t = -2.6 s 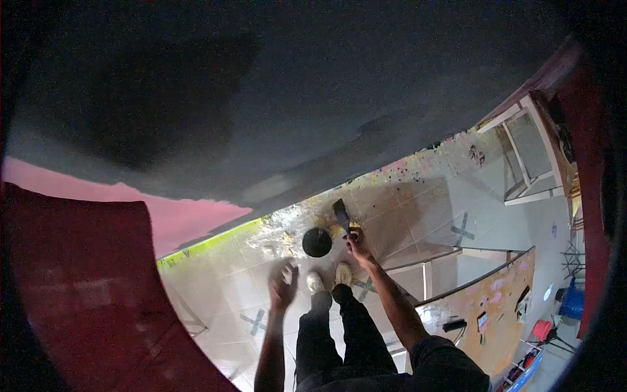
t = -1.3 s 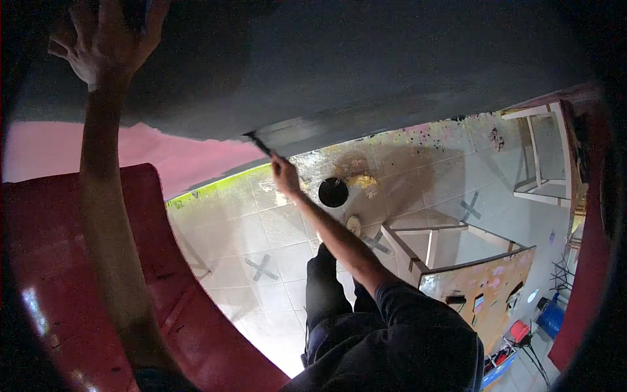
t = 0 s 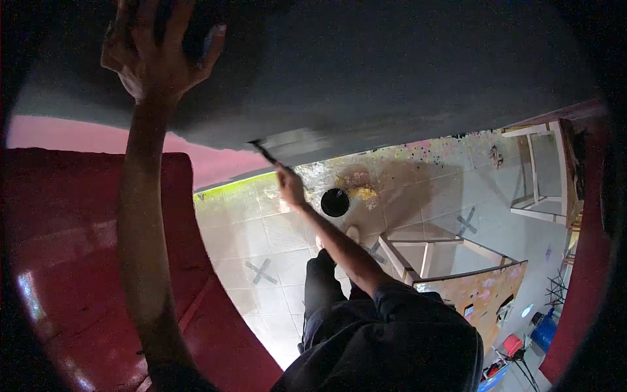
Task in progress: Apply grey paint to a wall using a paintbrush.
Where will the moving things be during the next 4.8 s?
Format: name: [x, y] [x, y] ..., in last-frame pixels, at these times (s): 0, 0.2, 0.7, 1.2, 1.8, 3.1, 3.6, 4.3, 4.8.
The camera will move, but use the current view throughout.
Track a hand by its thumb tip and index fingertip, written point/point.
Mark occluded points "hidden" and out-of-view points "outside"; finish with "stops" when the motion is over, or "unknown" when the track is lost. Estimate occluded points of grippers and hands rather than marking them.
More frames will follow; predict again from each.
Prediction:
flat black paintbrush: [267, 157] [343, 137] [424, 130] [239, 172] [410, 126] [438, 121] [359, 131] [251, 148] [460, 117]
left hand: [220, 23]/outside [209, 33]/outside [217, 34]/outside [220, 26]/outside [238, 29]/outside [217, 29]/outside [229, 24]/outside [234, 23]/outside [229, 27]/outside
right hand: [283, 171]/[282, 163] [351, 154]/[352, 149] [389, 142]/[394, 134] [252, 187]/[250, 174] [408, 145]/[405, 141] [434, 137]/[434, 134] [335, 149]/[340, 141] [263, 164]/[262, 154] [455, 131]/[452, 129]

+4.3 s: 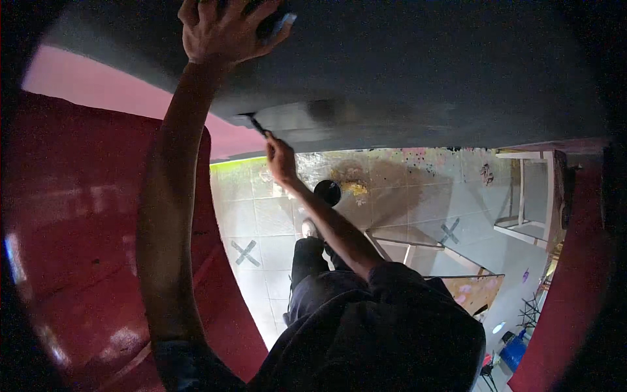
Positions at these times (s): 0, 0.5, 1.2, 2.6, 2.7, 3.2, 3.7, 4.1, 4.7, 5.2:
flat black paintbrush: [260, 128] [456, 129] [237, 137] [235, 133] [255, 117] [474, 119] [328, 108] [225, 141] [294, 121] [281, 117]
left hand: [287, 11]/outside [280, 13]/outside [282, 13]/outside [282, 15]/outside [284, 14]/outside [277, 20]/outside [282, 18]/outside stops
right hand: [269, 145]/[269, 135] [450, 141]/[448, 139] [250, 154]/[252, 140] [251, 152]/[252, 137] [268, 138]/[270, 126] [464, 133]/[464, 129] [316, 127]/[319, 118] [234, 159]/[238, 144] [296, 146]/[298, 135] [292, 134]/[291, 133]

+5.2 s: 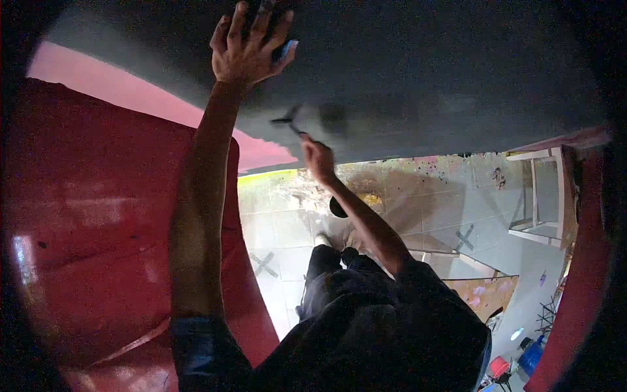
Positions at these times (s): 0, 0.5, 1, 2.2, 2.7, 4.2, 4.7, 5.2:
flat black paintbrush: [295, 129] [266, 141] [270, 150] [296, 161] [341, 146] [469, 164] [287, 161] [473, 133]
left hand: [292, 39]/[291, 11] [296, 37]/[300, 6] [298, 35]/[305, 5] [299, 40]/[302, 7] [291, 40]/[292, 9] [331, 18]/outside [270, 39]/[260, 7] [271, 45]/[265, 17]
right hand: [306, 145]/[305, 143] [276, 156]/[275, 146] [283, 162]/[281, 154] [306, 173]/[306, 167] [340, 160]/[341, 155] [456, 168]/[463, 165] [295, 175]/[295, 168] [466, 146]/[463, 143]

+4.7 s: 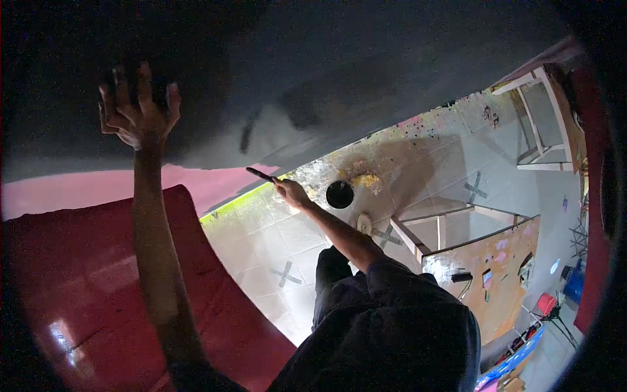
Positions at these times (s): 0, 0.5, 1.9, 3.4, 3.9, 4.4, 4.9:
flat black paintbrush: [265, 176] [445, 84] [329, 81] [209, 165] [232, 157] [315, 104] [258, 133]
left hand: [173, 83]/[144, 63] [180, 87]/[156, 67] [147, 71]/[136, 41] [148, 76]/[134, 45] [150, 77]/[135, 47] [148, 77]/[131, 47] [147, 79]/[128, 51]
right hand: [276, 188]/[275, 181] [441, 100]/[438, 99] [330, 108]/[326, 101] [227, 175]/[224, 166] [246, 170]/[246, 163] [325, 123]/[327, 116] [263, 158]/[266, 151]

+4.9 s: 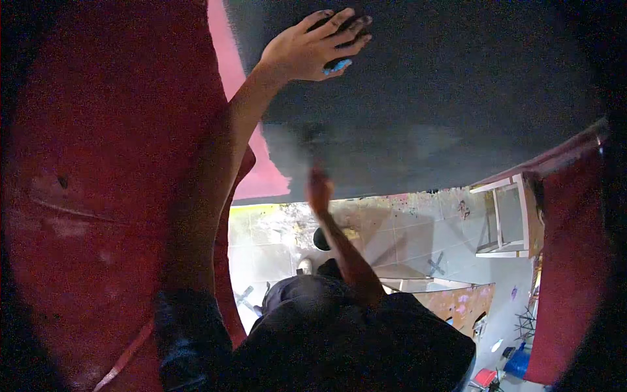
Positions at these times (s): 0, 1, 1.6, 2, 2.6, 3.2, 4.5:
flat black paintbrush: [313, 152] [382, 138] [426, 140] [457, 146] [385, 141] [441, 150] [348, 141]
left hand: [339, 61]/[360, 38] [321, 59]/[345, 34] [361, 30]/[384, 13] [388, 32]/[404, 8] [373, 29]/[388, 4] [370, 30]/[383, 2] [322, 14]/outside
right hand: [308, 174]/[311, 170] [373, 152]/[372, 154] [426, 154]/[424, 151] [455, 165]/[452, 163] [384, 165]/[380, 163] [433, 161]/[428, 164] [340, 158]/[342, 152]

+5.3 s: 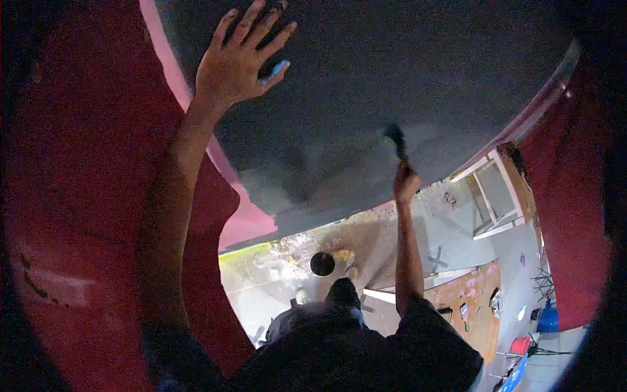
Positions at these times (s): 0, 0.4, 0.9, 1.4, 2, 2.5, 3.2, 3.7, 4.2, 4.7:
flat black paintbrush: [400, 148] [282, 170] [373, 154] [300, 164] [351, 153] [331, 152] [278, 197] [282, 173] [313, 178] [258, 197]
left hand: [296, 57]/[307, 20] [286, 57]/[299, 21] [282, 57]/[294, 20] [287, 56]/[303, 19] unknown
right hand: [402, 163]/[400, 161] [283, 190]/[285, 193] [374, 173]/[373, 171] [303, 181]/[298, 181] [355, 167]/[355, 165] [331, 167]/[325, 168] [290, 222]/[285, 203] [291, 189]/[293, 186] [311, 201]/[316, 191] [266, 222]/[269, 207]

